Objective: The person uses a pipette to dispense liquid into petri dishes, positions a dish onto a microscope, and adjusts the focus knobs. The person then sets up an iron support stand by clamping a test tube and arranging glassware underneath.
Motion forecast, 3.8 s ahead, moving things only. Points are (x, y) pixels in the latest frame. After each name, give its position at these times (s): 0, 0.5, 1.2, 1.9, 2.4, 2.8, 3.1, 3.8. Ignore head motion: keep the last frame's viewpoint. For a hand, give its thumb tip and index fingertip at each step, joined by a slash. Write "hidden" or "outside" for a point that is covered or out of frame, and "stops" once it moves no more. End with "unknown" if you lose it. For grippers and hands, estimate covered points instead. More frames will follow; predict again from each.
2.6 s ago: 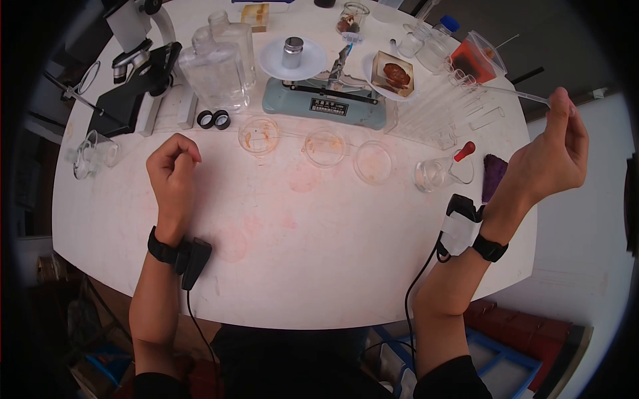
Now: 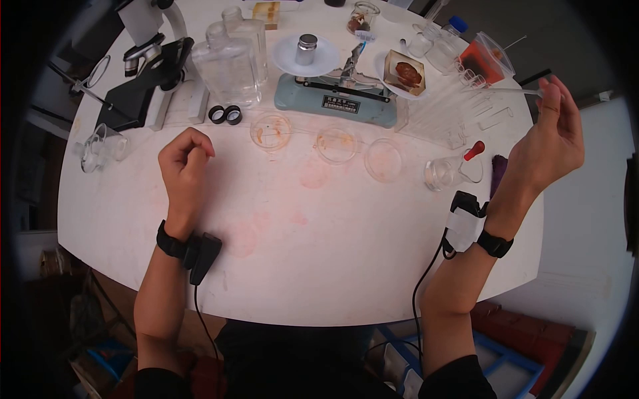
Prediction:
thin clear glass rod: (513, 90) (515, 91) (497, 86) (508, 86) (510, 90) stops
left hand: (200, 151)/(209, 156) (200, 152)/(209, 156) (199, 152)/(208, 156) (199, 153)/(209, 156) (198, 153)/(207, 155) (198, 154)/(207, 156) (198, 154)/(207, 156) (183, 128)/(204, 173)
right hand: (552, 84)/(551, 80) (558, 87)/(555, 80) (530, 68)/(534, 61) (543, 71)/(546, 67) (548, 78)/(551, 78) (549, 73)/(552, 75) (555, 77)/(556, 78) (556, 79)/(558, 81)

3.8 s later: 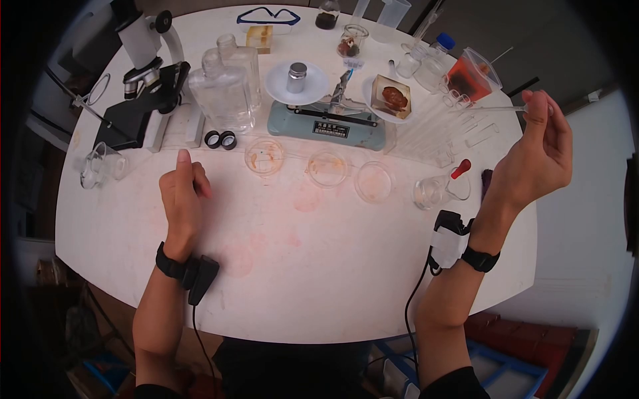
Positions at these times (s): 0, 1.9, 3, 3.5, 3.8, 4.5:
thin clear glass rod: (496, 109) (494, 108) (477, 103) (492, 107) (496, 109) (497, 109)
left hand: (181, 152)/(202, 196) (203, 167)/(185, 192) (203, 165)/(190, 195) stops
right hand: (538, 94)/(541, 95) (537, 94)/(540, 97) (512, 85)/(514, 79) (530, 90)/(534, 89) (538, 94)/(539, 94) (539, 94)/(541, 94)

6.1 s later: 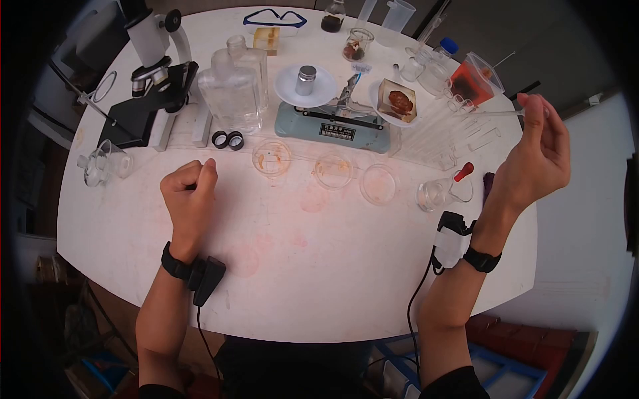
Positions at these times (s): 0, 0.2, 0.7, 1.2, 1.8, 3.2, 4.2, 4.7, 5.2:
thin clear glass rod: (496, 113) (496, 113) (495, 110) (494, 110) (496, 109) (494, 109) (497, 109) (532, 148) (487, 187)
right hand: (535, 98)/(538, 99) (534, 98)/(538, 98) (530, 94)/(531, 86) (531, 96)/(528, 78) (531, 103)/(536, 79) (521, 96)/(535, 92) (528, 99)/(538, 95) (581, 137)/(585, 134) (527, 164)/(528, 159)

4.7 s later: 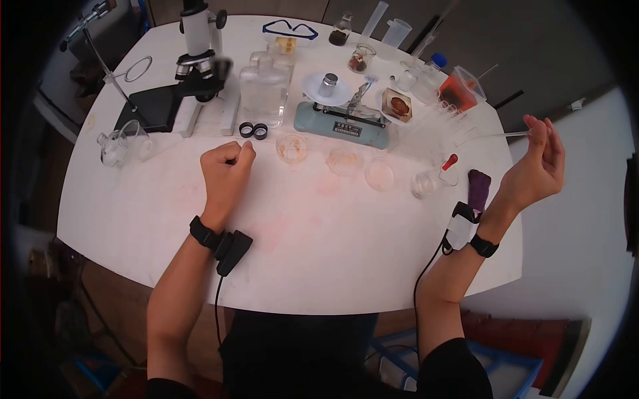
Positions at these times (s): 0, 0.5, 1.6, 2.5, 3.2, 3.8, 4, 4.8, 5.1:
thin clear glass rod: (502, 135) (471, 171) (438, 118) (467, 141) (454, 131) (444, 130) (446, 128) (461, 131) (461, 129)
left hand: (250, 146)/(233, 170) (250, 146)/(235, 166) (242, 141)/(237, 167) (171, 39)/(162, 33) outside/(180, 1) (218, 112)/(219, 106) (222, 121)/(224, 116) (213, 126)/(220, 123) (213, 126)/(220, 123)
right hand: (540, 122)/(545, 121) (502, 150)/(503, 147) (459, 98)/(460, 90) (477, 131)/(476, 119) (464, 123)/(469, 114) (446, 122)/(453, 116) (447, 120)/(454, 117) (501, 116)/(500, 117) (498, 114)/(499, 115)

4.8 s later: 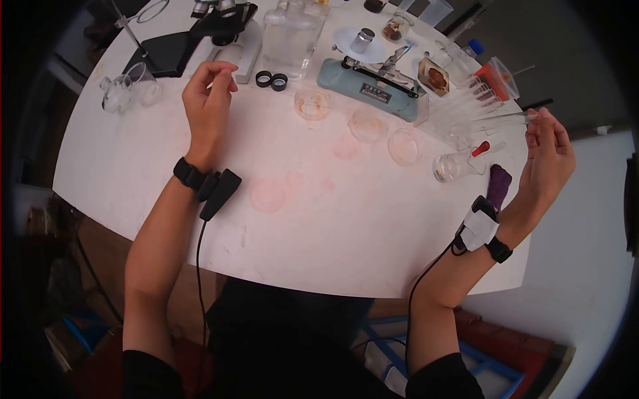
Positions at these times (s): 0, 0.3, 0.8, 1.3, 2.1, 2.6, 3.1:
thin clear glass rod: (499, 117) (499, 115) (495, 113) (493, 113) (442, 138) (430, 170) (428, 184)
left hand: (227, 69)/(235, 67) (227, 69)/(235, 66) (228, 70)/(236, 69) (230, 69)/(238, 66) (240, 73)/(246, 71) (239, 71)/(243, 75) unknown
right hand: (542, 111)/(541, 112) (541, 108)/(540, 110) (535, 103)/(535, 107) (532, 99)/(533, 104) (444, 108)/(451, 112) (422, 138)/(430, 139) (416, 148)/(424, 147)

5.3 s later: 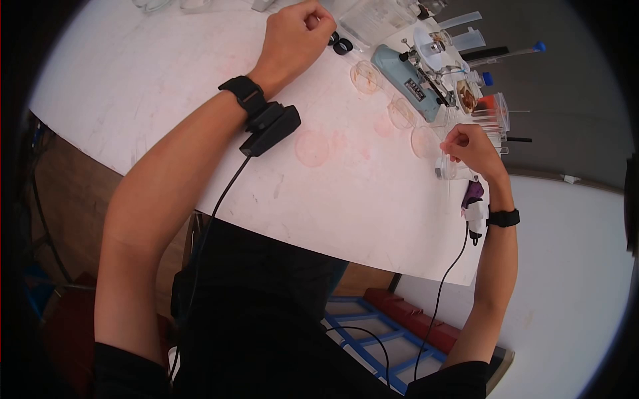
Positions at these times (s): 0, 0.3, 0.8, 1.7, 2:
thin clear glass rod: (442, 166) (467, 154) (508, 141) (492, 131) (491, 132)
right hand: (444, 146)/(450, 147) (486, 136)/(486, 137) (537, 131)/(535, 133) (511, 123)/(511, 126) (509, 123)/(509, 126)

